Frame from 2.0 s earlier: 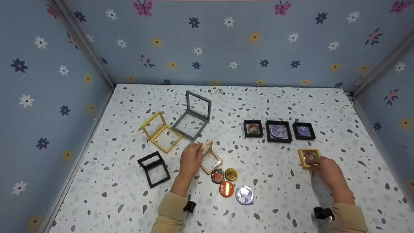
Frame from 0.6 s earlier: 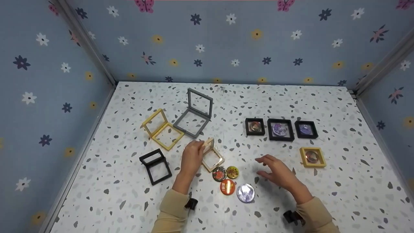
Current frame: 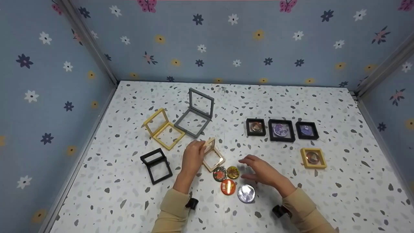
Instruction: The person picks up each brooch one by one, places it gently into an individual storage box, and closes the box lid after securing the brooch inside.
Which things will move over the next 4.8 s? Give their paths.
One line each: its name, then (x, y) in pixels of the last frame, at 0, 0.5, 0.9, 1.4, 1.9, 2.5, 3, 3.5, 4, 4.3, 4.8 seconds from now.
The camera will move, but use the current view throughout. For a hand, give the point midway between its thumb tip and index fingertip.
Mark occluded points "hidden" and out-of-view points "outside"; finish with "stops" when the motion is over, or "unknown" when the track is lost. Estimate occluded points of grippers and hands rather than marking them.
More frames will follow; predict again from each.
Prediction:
round yellow brooch: (233, 172) (233, 172) (233, 172) (233, 170) (233, 170) (228, 163) (219, 158) (213, 156) stops
right hand: (235, 166) (229, 167) (227, 169) (227, 170) (228, 170) (223, 162) (214, 156) (207, 154) (206, 154) (206, 154) (214, 154)

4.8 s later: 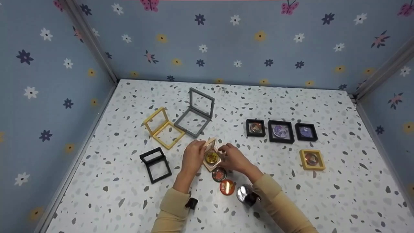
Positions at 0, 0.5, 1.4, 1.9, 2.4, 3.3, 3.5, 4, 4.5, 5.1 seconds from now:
left hand: (202, 141) (203, 143) (210, 154) (213, 160) (211, 163) (211, 161) (211, 161) (211, 161) (213, 156) (202, 128)

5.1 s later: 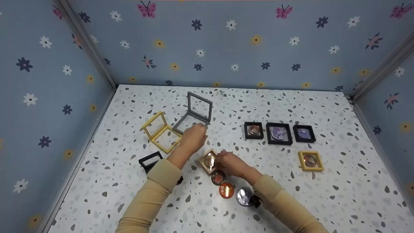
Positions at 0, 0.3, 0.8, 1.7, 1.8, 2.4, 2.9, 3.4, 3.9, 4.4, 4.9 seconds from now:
beige hinged display box: (210, 161) (210, 161) (218, 159) (248, 163) (250, 163) (263, 167) (270, 166) (276, 165) (280, 162) (284, 161) (286, 160)
round yellow brooch: (210, 161) (210, 161) (219, 159) (249, 162) (251, 163) (263, 166) (271, 166) (276, 164) (280, 162) (284, 161) (286, 160)
large gray hinged display box: (193, 118) (193, 118) (196, 118) (196, 118) (196, 119) (197, 121) (203, 120) (206, 126) (209, 137) (210, 145) (211, 149)
left hand: (201, 131) (196, 117) (193, 101) (196, 97) (195, 98) (195, 100) (199, 99) (197, 103) (195, 114) (196, 122) (197, 128)
right hand: (210, 164) (211, 164) (218, 163) (247, 167) (249, 168) (261, 171) (268, 171) (273, 170) (277, 167) (281, 165) (282, 164)

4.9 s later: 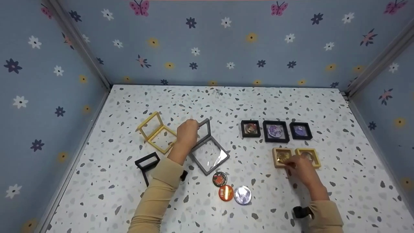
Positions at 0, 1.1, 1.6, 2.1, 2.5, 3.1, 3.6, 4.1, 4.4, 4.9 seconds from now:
round lavender brooch: (243, 195) (243, 195) (243, 195) (243, 195) (243, 195) (241, 186) (229, 165) (218, 155) (212, 153) (207, 153)
left hand: (193, 128) (188, 128) (185, 132) stops
right hand: (279, 162) (248, 178) (238, 186) (236, 192) (235, 193) (235, 183) (223, 162) (212, 153) (205, 150) (201, 149)

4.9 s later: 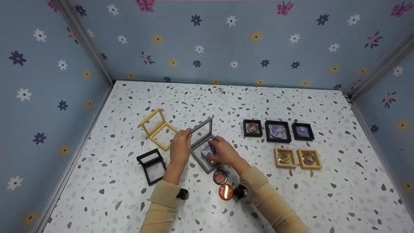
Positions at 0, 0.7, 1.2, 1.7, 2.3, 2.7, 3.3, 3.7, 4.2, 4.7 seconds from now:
left hand: (187, 129) (187, 129) (187, 129) (188, 129) (191, 133) (199, 142) (206, 156) (208, 162) stops
right hand: (202, 147) (203, 147) (208, 147) (218, 151) stops

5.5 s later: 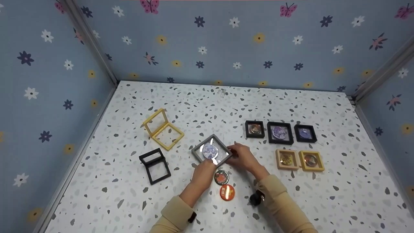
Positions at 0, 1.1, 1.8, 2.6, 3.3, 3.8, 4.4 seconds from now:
large gray hinged display box: (212, 153) (210, 154) (219, 149) (225, 138) (227, 129) stops
round lavender brooch: (210, 151) (210, 152) (218, 147) (224, 137) (226, 128) stops
small black hinged display box: (155, 166) (155, 166) (155, 166) (156, 167) (165, 167) (182, 165) (196, 164)
left hand: (208, 165) (193, 157) (149, 149) (140, 152) (149, 154) (167, 153) (182, 152)
right hand: (221, 151) (218, 159) (223, 155) (226, 146) (226, 137) (225, 135) (218, 146)

